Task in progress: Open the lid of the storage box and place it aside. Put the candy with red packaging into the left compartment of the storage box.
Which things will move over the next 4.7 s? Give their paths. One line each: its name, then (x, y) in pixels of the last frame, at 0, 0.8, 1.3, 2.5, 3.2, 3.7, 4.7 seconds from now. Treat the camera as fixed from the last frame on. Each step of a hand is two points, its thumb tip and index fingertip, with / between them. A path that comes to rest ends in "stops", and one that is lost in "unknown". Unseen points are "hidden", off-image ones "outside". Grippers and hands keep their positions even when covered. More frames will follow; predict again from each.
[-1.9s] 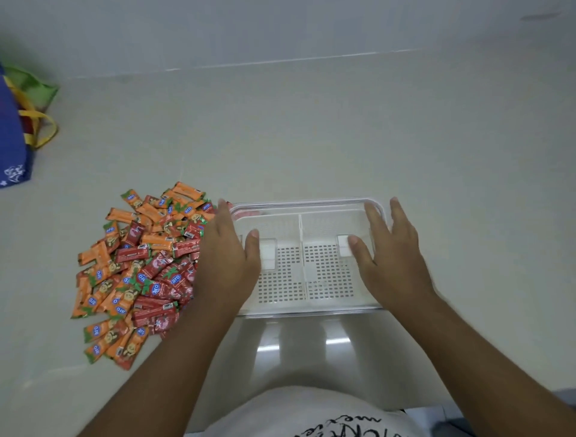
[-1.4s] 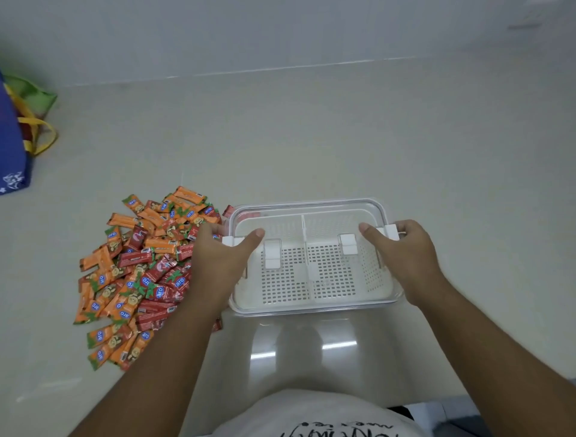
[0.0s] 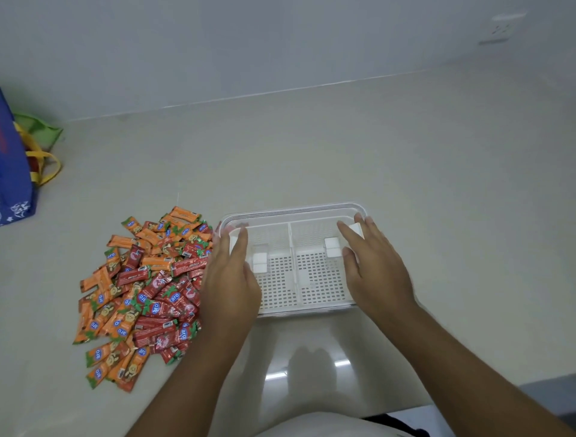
clear plastic lid with white latches: (295, 257) (437, 286) (430, 303) (472, 295) (472, 295) hidden hidden
bunch of red candy packets: hidden hidden hidden hidden (173, 298) (183, 287) (193, 288)
left hand: (240, 265)/(238, 226) (420, 264)/(431, 238) (433, 287)/(424, 249) (222, 280)/(207, 236) (152, 292)/(147, 272) (149, 290)/(152, 289) (152, 294)/(155, 282)
right hand: (349, 248)/(341, 222) (526, 294)/(521, 272) (514, 312)/(523, 289) (253, 279)/(261, 236) (166, 313)/(175, 297) (184, 287)/(177, 267) (184, 292)/(188, 292)

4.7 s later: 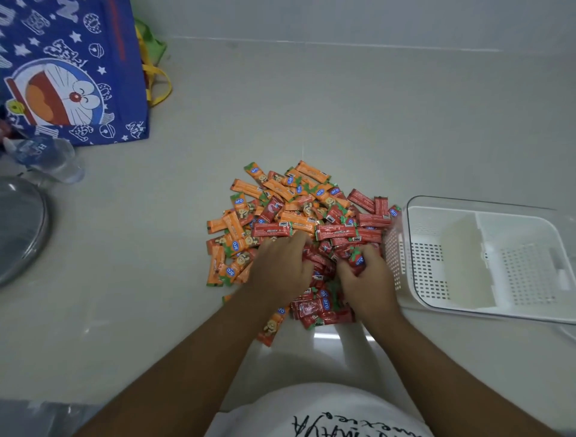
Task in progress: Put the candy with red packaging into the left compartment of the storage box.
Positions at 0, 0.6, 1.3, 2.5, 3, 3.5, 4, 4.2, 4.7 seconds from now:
bunch of red candy packets: (352, 259) (345, 257) (328, 248) (312, 243) (297, 279) (299, 275) (317, 262) (335, 281) (339, 295)
bunch of red candy packets: (311, 257) (298, 249) (262, 230) (246, 253) (240, 284) (247, 292) (258, 286) (286, 296) (277, 306)
left hand: (309, 256)/(309, 244) (302, 251)/(294, 243) (271, 236)/(265, 224) (262, 251)/(257, 240) (256, 284)/(239, 264) (263, 292)/(249, 279) (275, 286)/(265, 273) (298, 303)/(288, 298) (290, 308)/(277, 312)
right hand: (339, 261)/(346, 263) (333, 258)/(339, 256) (336, 260)/(326, 234) (305, 251)/(309, 247) (285, 303)/(297, 269) (289, 291)/(304, 275) (314, 274)/(312, 250) (335, 291)/(329, 271) (345, 308)/(333, 282)

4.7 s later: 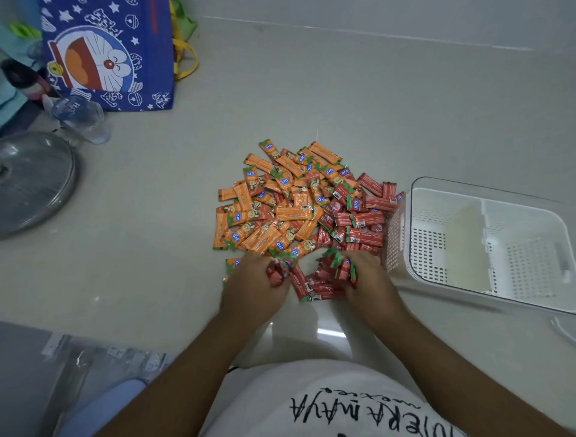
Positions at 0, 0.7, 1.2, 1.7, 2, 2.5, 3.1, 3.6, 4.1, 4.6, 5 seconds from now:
bunch of red candy packets: (338, 267) (322, 285) (342, 278) (355, 259) (437, 224) (416, 229) (430, 267) stops
bunch of red candy packets: (278, 271) (285, 270) (292, 271) (310, 270) (332, 222) (395, 208) (454, 220) (443, 251) (435, 244) (428, 237) (428, 237)
left hand: (289, 274)/(277, 277) (302, 275)/(280, 275) (307, 279)/(283, 271) (317, 280)/(306, 283) (353, 231)/(346, 229) (429, 218)/(421, 210) (480, 236)/(473, 214) (483, 262)/(459, 230) (373, 235)/(365, 208) (301, 240)/(298, 225) (308, 233)/(310, 222)
right hand: (343, 282)/(334, 256) (316, 312)/(323, 269) (338, 289)/(342, 281) (339, 272)/(345, 259) (410, 235)/(425, 215) (420, 250)/(429, 235) (486, 250)/(511, 217) (507, 252)/(514, 233) (410, 238)/(410, 209) (327, 252)/(348, 200) (328, 248)/(343, 218)

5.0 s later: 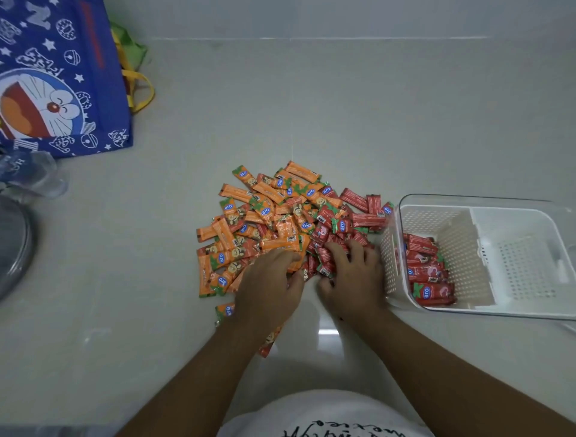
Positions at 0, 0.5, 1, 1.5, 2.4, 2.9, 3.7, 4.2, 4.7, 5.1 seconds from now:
bunch of red candy packets: (347, 248) (338, 255) (330, 257) (335, 280) (326, 276) (437, 221) (441, 271) (459, 276) stops
small bunch of red candy packets: hidden hidden hidden (335, 223) (268, 218) (321, 217) (417, 242) (456, 259) (425, 253) (425, 253)
bunch of red candy packets: hidden hidden hidden hidden hidden (383, 317) (383, 317) (383, 317) (383, 317) (367, 283)
left hand: (299, 269)/(299, 255) (284, 269)/(284, 258) (297, 247)/(299, 237) (345, 223)/(323, 213) (269, 229)/(277, 211) (317, 233)/(341, 212) (419, 253)/(440, 227) (468, 273)/(462, 248) (375, 281)/(374, 256) (323, 293)/(327, 279)
right hand: (322, 277)/(333, 242) (323, 277)/(336, 240) (333, 274)/(330, 253) (339, 294)/(332, 274) (335, 284)/(319, 261) (433, 234)/(426, 204) (442, 263)/(437, 236) (495, 270)/(490, 249) (469, 303)/(458, 283) (363, 323)/(351, 285)

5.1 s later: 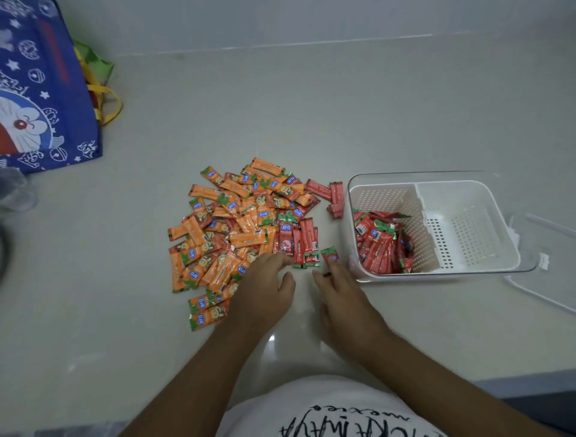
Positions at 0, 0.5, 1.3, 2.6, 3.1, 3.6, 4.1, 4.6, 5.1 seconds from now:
bunch of red candy packets: (329, 263) (324, 272) (314, 287) (338, 276) (335, 208) (331, 213) (329, 212) (326, 211) (329, 198)
bunch of red candy packets: (299, 241) (305, 234) (274, 232) (291, 229) (249, 237) (285, 233) (279, 236) (279, 237) (270, 236)
left hand: (287, 274)/(291, 261) (312, 236)/(293, 230) (276, 241)/(275, 231) (301, 238)/(293, 241) (259, 250)/(262, 240) (296, 230)/(284, 233) (286, 240)/(285, 244) (295, 242)/(265, 233) (278, 239)/(270, 252)
right hand: (328, 299)/(314, 266) (322, 290)/(306, 261) (317, 298)/(303, 271) (331, 282)/(339, 272) (331, 218)/(334, 198) (320, 219)/(329, 203) (331, 220)/(325, 200) (314, 217)/(324, 205) (318, 203)/(322, 204)

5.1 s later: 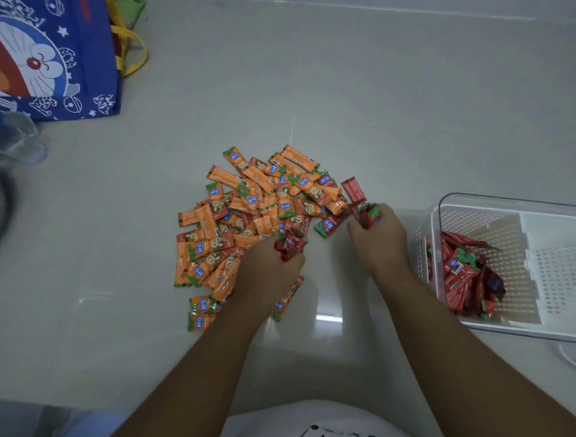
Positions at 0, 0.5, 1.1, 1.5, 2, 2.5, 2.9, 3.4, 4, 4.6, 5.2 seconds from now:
bunch of red candy packets: (366, 214) (355, 199) (355, 190) (348, 199) (368, 217) (344, 258) (355, 246) (362, 215) (302, 212) (310, 237) (289, 164)
bunch of red candy packets: (290, 245) (292, 250) (282, 240) (277, 235) (313, 258) (304, 244) (303, 228) (224, 248) (187, 258) (226, 206) (195, 202)
left hand: (299, 252)/(287, 265) (300, 262)/(300, 257) (300, 250)/(293, 242) (298, 243)/(290, 234) (314, 271)/(317, 244) (306, 253)/(301, 263) (306, 238)/(296, 249) (245, 252)/(238, 245) (219, 266)/(209, 254) (234, 220)/(228, 233) (216, 210)/(214, 210)
right hand: (352, 218)/(357, 220) (339, 200)/(357, 207) (337, 192)/(348, 198) (324, 207)/(337, 208) (344, 221)/(354, 224) (335, 275)/(336, 250) (341, 253)/(349, 248) (352, 228)/(363, 219) (285, 220)/(290, 215) (288, 241)/(294, 231) (266, 171)/(275, 166)

